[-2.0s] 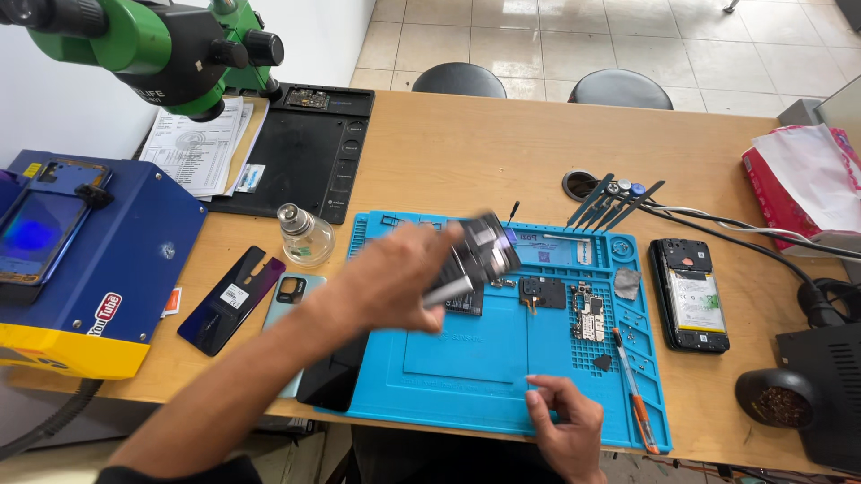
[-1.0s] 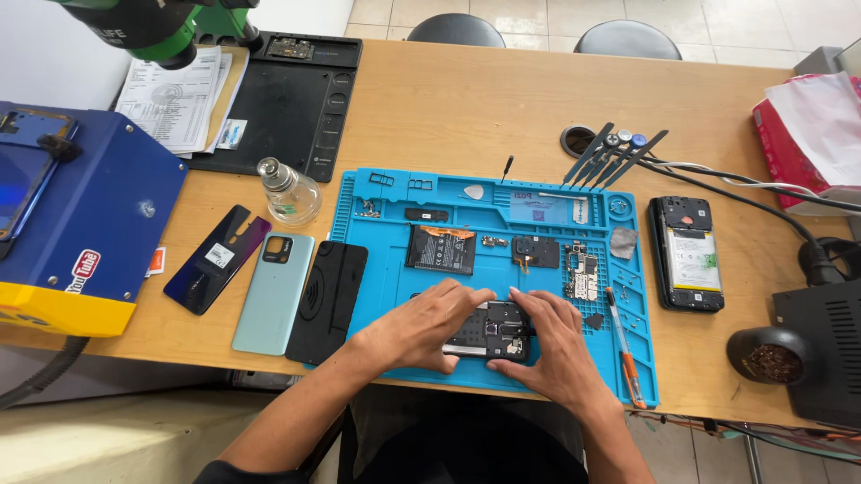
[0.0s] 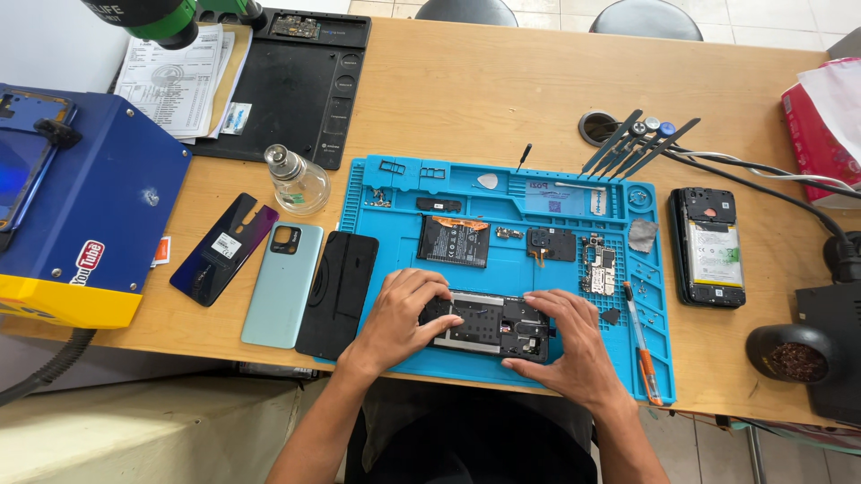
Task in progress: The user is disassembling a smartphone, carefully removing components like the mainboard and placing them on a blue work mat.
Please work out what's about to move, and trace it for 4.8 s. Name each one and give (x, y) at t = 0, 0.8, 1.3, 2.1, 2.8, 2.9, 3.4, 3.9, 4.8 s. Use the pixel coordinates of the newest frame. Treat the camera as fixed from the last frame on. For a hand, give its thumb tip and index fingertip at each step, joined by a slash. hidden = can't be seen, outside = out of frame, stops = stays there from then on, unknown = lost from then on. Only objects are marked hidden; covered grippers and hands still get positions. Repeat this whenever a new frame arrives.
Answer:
black phone inner frame: (484, 324) (482, 323) (484, 324) (499, 327) (486, 328) (484, 329) (505, 328) (513, 293) (362, 310)
small dark SIM tray: hidden (388, 241) (392, 220) stops
left hand: (462, 329)/(452, 307) (389, 240)/(384, 245) (393, 221)/(382, 222) (485, 325)/(477, 325) (449, 291)/(448, 298) (435, 289)/(433, 292) (433, 288)/(437, 275) (469, 317)/(458, 266) (341, 359)/(299, 342)
right hand: (508, 372)/(529, 307) (508, 371)/(526, 309) (510, 372)/(530, 311) (510, 372)/(529, 321) (510, 372)/(531, 319) (512, 372)/(532, 318) (547, 371)/(545, 313) (580, 295)/(547, 312) (518, 370)/(522, 299)

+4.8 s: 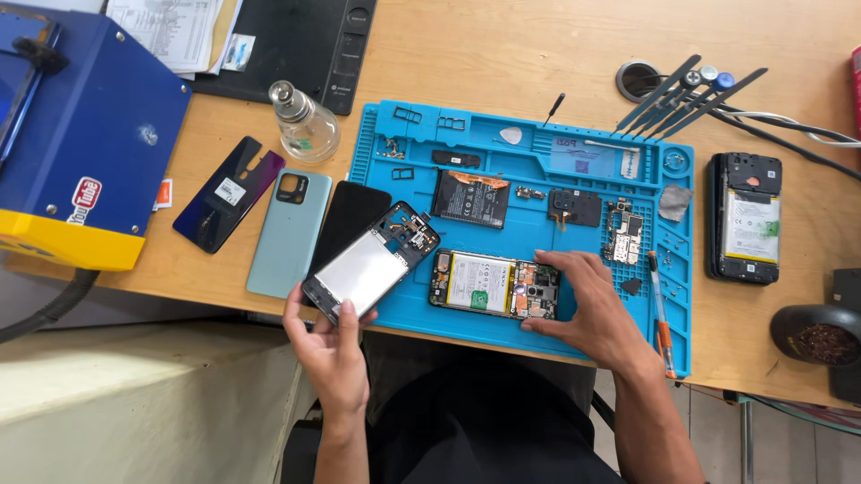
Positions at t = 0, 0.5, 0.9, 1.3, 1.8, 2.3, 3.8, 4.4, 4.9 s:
black phone inner frame: (370, 263) (387, 278) (402, 282) stops
opened Oppo phone body with white battery: (495, 286) (497, 287) (500, 286) (530, 281) (573, 314) (555, 295) (520, 298) (510, 293) (514, 303)
left hand: (348, 313)/(304, 293) (405, 347)/(332, 318) (425, 357)/(358, 335) (407, 367)/(329, 345) (529, 369)/(519, 309) (536, 359)/(526, 318) (505, 354)/(506, 279) (491, 348)/(488, 275) (429, 333)/(380, 300)
right hand: (530, 334)/(539, 261) (539, 331)/(549, 265) (555, 319)/(581, 245) (594, 279)/(606, 236) (586, 266)/(596, 223) (560, 296)/(577, 247) (555, 312)/(597, 302) (541, 320)/(587, 305) (553, 354)/(591, 298)

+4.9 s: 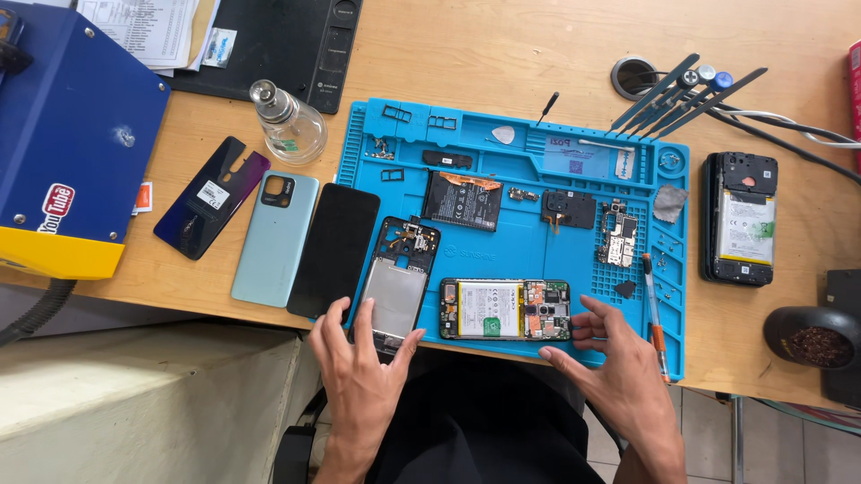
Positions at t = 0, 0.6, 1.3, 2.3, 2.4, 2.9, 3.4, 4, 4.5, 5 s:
black phone inner frame: (396, 285) (399, 291) (478, 293) (514, 290) (514, 289) (509, 318) (507, 311) (506, 310) (507, 309) (519, 309)
left hand: (422, 341)/(370, 308) (417, 354)/(373, 324) (428, 307)/(424, 280) (438, 301)/(450, 296) (437, 305)/(453, 303) (437, 350)/(451, 342) (448, 353)/(455, 333) (450, 350)/(455, 331) (474, 352)/(462, 323) (515, 355)/(511, 307)
right hand: (548, 361)/(586, 303) (556, 357)/(584, 306) (594, 306)/(601, 272) (585, 311)/(584, 298) (579, 318)/(583, 299) (562, 368)/(579, 345) (556, 357)/(573, 318) (555, 356)/(568, 316) (555, 358)/(567, 307) (557, 355)/(570, 292)

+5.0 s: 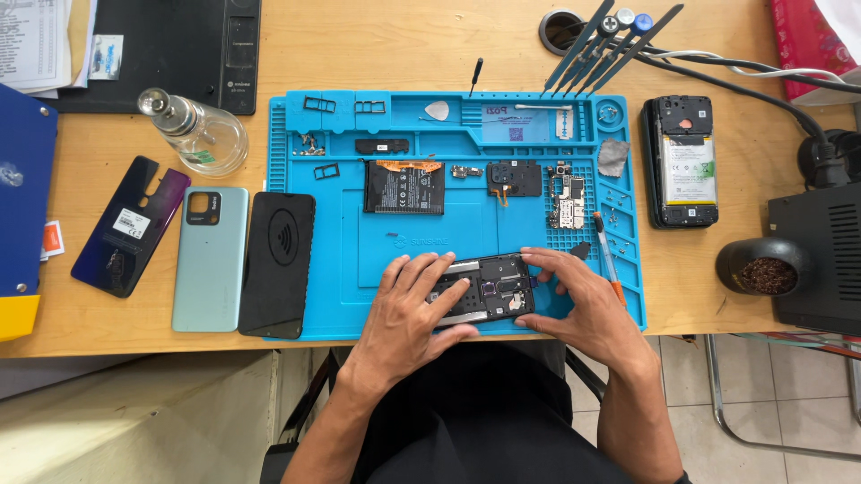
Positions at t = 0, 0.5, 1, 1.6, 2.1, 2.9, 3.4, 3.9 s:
black phone inner frame: (478, 290) (475, 289) (368, 252) (363, 273) (353, 288) stops
white desk drawer: hidden hidden hidden hidden hidden (687, 353) (711, 364) (711, 364)
left hand: (479, 338)/(468, 291) (473, 333)/(467, 288) (387, 289)/(349, 262) (388, 310)/(350, 296) (483, 337)/(479, 308) (496, 305)/(498, 294) (501, 309)/(501, 293) (501, 312)/(501, 296)
right hand: (521, 331)/(524, 266) (521, 329)/(525, 263) (504, 321)/(500, 304) (550, 344)/(558, 313) (623, 335)/(604, 322) (635, 380)/(591, 358) (607, 375)/(614, 364) (637, 357)/(648, 348)

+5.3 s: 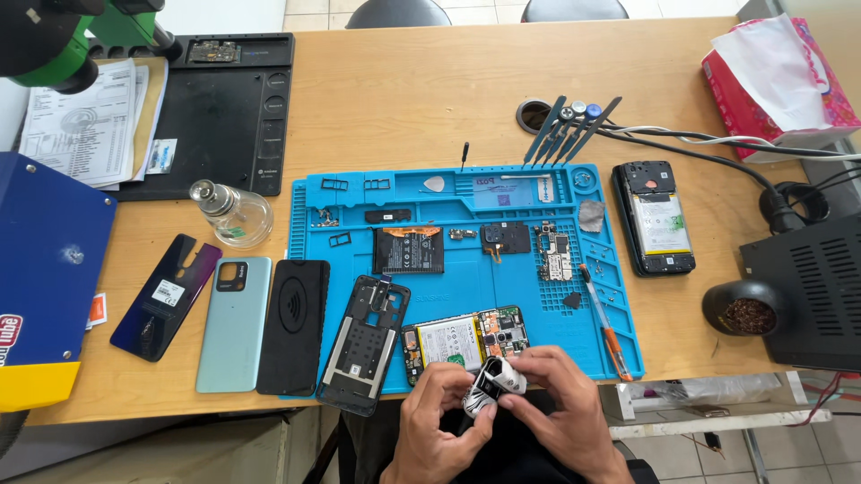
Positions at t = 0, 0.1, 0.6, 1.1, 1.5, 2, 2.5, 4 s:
crumpled black-and-white glue tube: (492, 384) (493, 389) (494, 436) (497, 430) (490, 415) (491, 420) (491, 408) (544, 424)
left hand: (493, 414)/(474, 390) (497, 420)/(482, 370) (483, 411)/(485, 398) (490, 416)/(487, 395) (488, 415)/(478, 386) (486, 416)/(482, 414) (487, 423)/(492, 409) (511, 438)/(504, 433)
right hand: (504, 406)/(512, 370) (509, 398)/(512, 368) (499, 415)/(494, 397) (503, 416)/(494, 400) (502, 416)/(502, 386) (500, 413)/(495, 402) (497, 407)/(502, 401) (536, 439)/(507, 407)

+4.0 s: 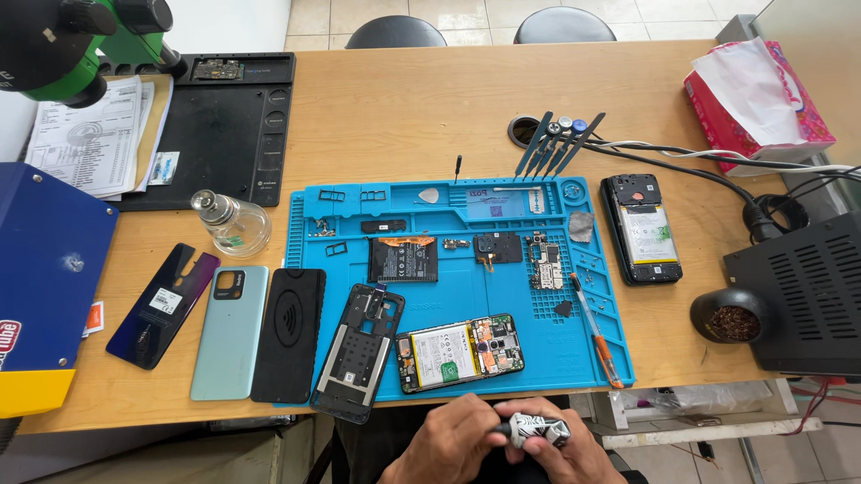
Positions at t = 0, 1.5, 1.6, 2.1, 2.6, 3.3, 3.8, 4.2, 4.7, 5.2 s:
crumpled black-and-white glue tube: (535, 430) (523, 457) (528, 441) (529, 433) (525, 439) (516, 439) (582, 404) (552, 379) (516, 362) (512, 364)
black glue tube cap: (502, 429) hidden (485, 435) (486, 425) (484, 432) hidden hidden hidden (463, 356) (459, 350)
left hand: (502, 443)/(496, 439) (494, 445)/(479, 452) (496, 473)/(497, 410) (499, 441)/(494, 418) (497, 448)/(494, 435) (479, 414)/(460, 432) (476, 405)/(440, 393) (488, 360)/(479, 357) (473, 352)/(475, 350) (473, 353)/(474, 345)
right hand: (528, 445)/(500, 414) (513, 480)/(508, 439) (522, 463)/(516, 431) (525, 455)/(522, 420) (519, 463)/(515, 425) (505, 459)/(504, 425) (579, 423)/(572, 395) (541, 391)/(546, 363) (506, 378)/(516, 357) (503, 378)/(513, 359)

